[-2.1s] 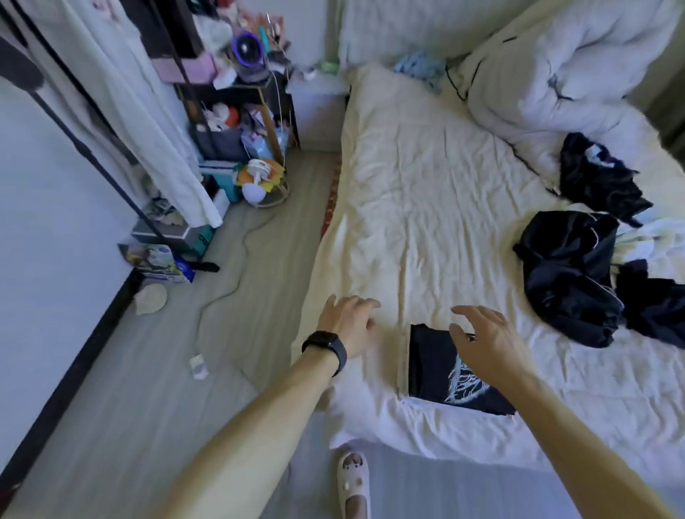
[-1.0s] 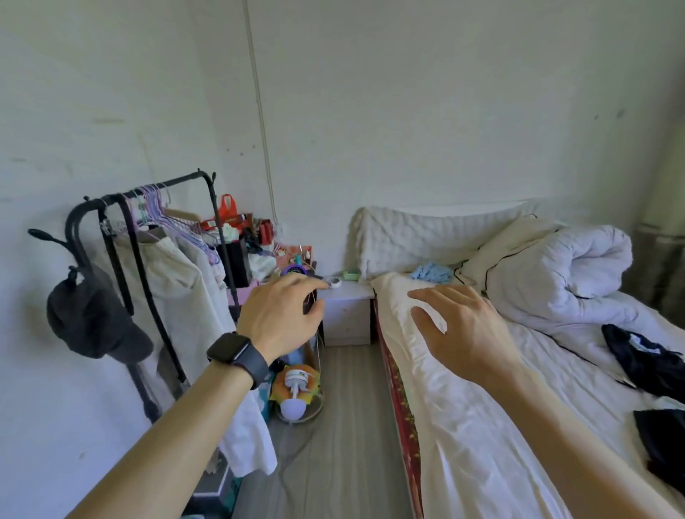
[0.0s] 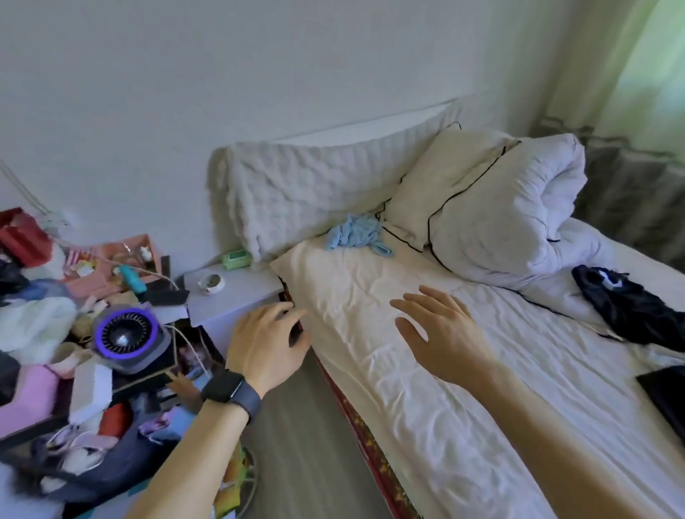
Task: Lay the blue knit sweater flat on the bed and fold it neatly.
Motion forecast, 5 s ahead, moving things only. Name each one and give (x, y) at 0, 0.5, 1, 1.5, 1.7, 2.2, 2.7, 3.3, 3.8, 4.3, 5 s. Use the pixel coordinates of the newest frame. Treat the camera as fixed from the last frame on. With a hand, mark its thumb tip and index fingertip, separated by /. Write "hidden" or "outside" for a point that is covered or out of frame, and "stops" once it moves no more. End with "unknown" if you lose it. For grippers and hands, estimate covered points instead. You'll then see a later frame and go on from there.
light blue knit sweater: (356, 233) (356, 233) (356, 233) (356, 233) (358, 232) (363, 221) (400, 175) (451, 116) (455, 94) (480, 100) (456, 103)
left hand: (309, 327)/(307, 308) (328, 236)/(333, 231) (325, 238)/(330, 239) (347, 228)/(353, 221) (343, 241)/(348, 233) (350, 222)/(353, 219) (441, 146)/(427, 149) (491, 9)/(480, 27) (463, 22)/(461, 24) (484, 65)/(493, 58) outside
right hand: (400, 317)/(393, 299) (382, 236)/(381, 229) (360, 237)/(363, 239) (365, 229)/(372, 233) (360, 230)/(374, 237) (380, 231)/(384, 223) (410, 167)/(435, 169) (487, 68)/(502, 61) outside/(509, 3) outside (545, 44)/(562, 48)

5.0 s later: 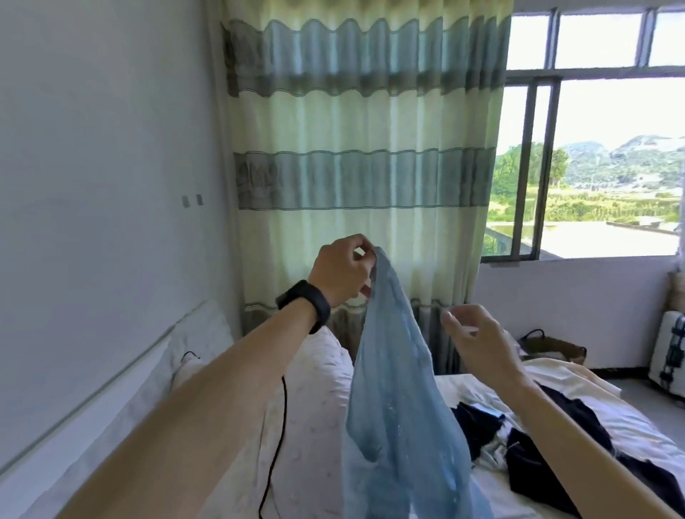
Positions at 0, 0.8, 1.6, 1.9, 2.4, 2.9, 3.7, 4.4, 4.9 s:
light blue knit sweater: (398, 417) (331, 438) (336, 495) outside outside outside outside outside outside
left hand: (369, 255)/(374, 262) (274, 248)/(282, 255) (245, 430)/(249, 437) (264, 487)/(256, 487) (218, 467)/(205, 488) (201, 493)/(207, 500) outside outside outside
right hand: (441, 315)/(447, 312) (376, 433)/(385, 439) (429, 372)/(415, 375) (447, 397)/(430, 402) outside (474, 506)/outside outside outside outside

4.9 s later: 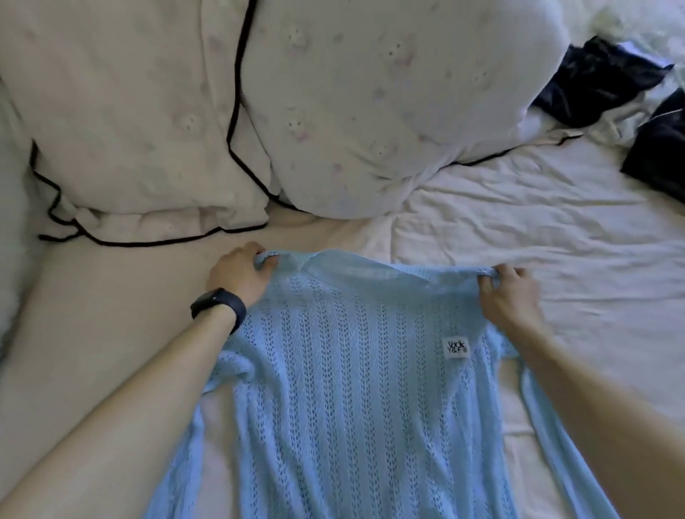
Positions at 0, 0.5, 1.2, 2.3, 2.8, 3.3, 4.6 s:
light blue knit sweater: (364, 401) (365, 383) (370, 392) (383, 421) (386, 439) (392, 451) (382, 414)
left hand: (276, 256)/(264, 258) (286, 226)/(276, 227) outside outside outside outside (522, 406)/(523, 362)
right hand: (484, 276)/(490, 276) (467, 245)/(464, 236) outside outside outside outside outside

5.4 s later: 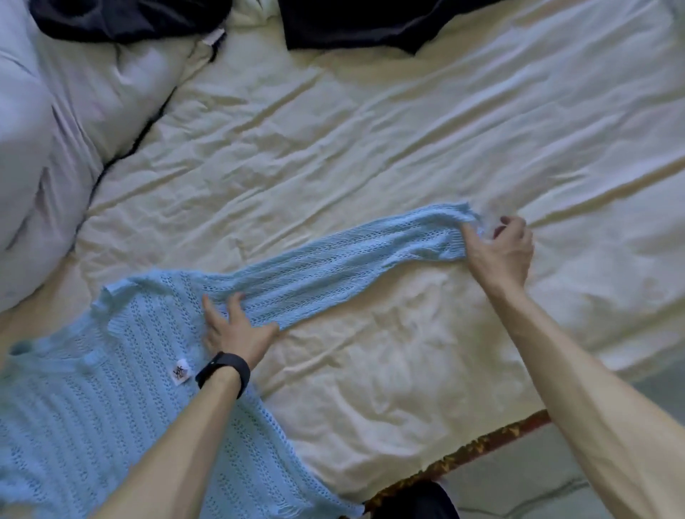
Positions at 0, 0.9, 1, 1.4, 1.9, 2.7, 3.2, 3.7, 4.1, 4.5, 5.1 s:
light blue knit sweater: (150, 412) (324, 294) (342, 284) (327, 292) (165, 471) (176, 413) (164, 453) (169, 431) (170, 421) (165, 426) (165, 428)
left hand: (280, 328)/(247, 297) (455, 201)/(438, 202) (466, 189)/(459, 193) (467, 179)/(458, 180) (140, 378)/(125, 423) outside (137, 420)/(132, 393) (169, 304)/(165, 297) (193, 274)/(183, 271) (138, 301)/(143, 295) (139, 342)/(117, 311)
right hand: (463, 227)/(496, 228) (459, 218)/(466, 234) (453, 223)/(457, 234) (457, 227)/(463, 229) (214, 395)/(211, 426) outside (205, 398)/(197, 410) (217, 362)/(213, 361) (223, 355)/(224, 356) (209, 366)/(229, 369) (157, 358)/(161, 315)

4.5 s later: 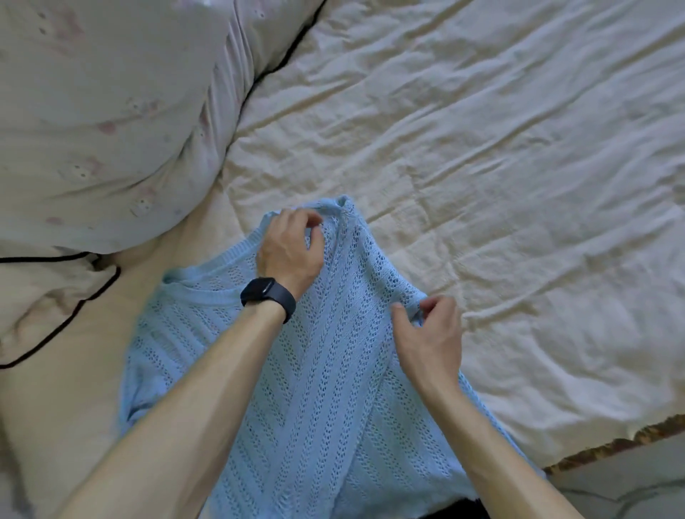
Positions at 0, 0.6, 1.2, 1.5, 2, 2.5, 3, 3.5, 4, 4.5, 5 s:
light blue knit sweater: (321, 369) (317, 372) (317, 372) (265, 417) (193, 468) (194, 456) outside (299, 413) (317, 370) (315, 389) (260, 404)
left hand: (317, 226)/(318, 220) (306, 274)/(283, 239) (314, 502)/(285, 458) outside outside outside outside outside/(391, 494) (306, 492)/(289, 440) (191, 420)/(183, 401) (166, 443)/(167, 446)
right hand: (395, 303)/(417, 308) (329, 293)/(334, 245) (303, 387)/(304, 342) (194, 471)/(176, 423) (65, 472)/(67, 463) (99, 456)/(102, 420) (41, 487)/(94, 476) (395, 490)/(394, 468) (491, 463)/(499, 457) (200, 388)/(215, 346) (115, 348)/(117, 346)

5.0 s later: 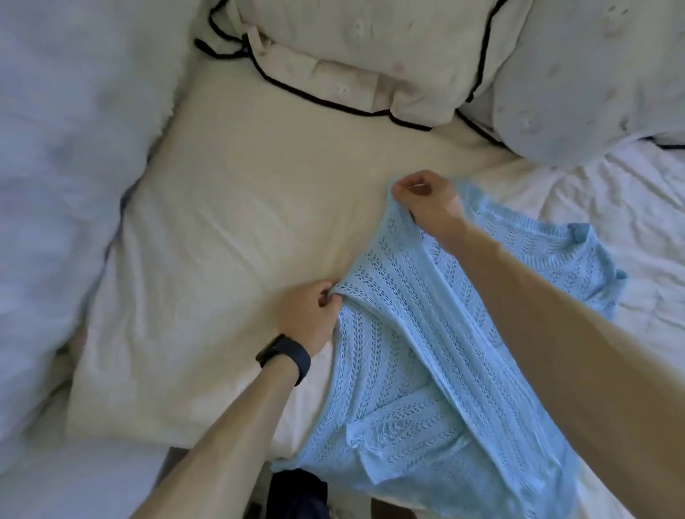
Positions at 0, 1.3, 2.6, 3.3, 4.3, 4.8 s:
light blue knit sweater: (460, 348) (464, 347) (487, 392) (465, 369) outside (508, 433)
left hand: (333, 295)/(344, 301) (454, 468)/(481, 420) (380, 489)/(390, 440) (328, 478)/(283, 459) outside (298, 419)/(307, 402)
right hand: (392, 186)/(399, 187) (493, 430)/(517, 404) (558, 499)/(547, 502) outside outside outside

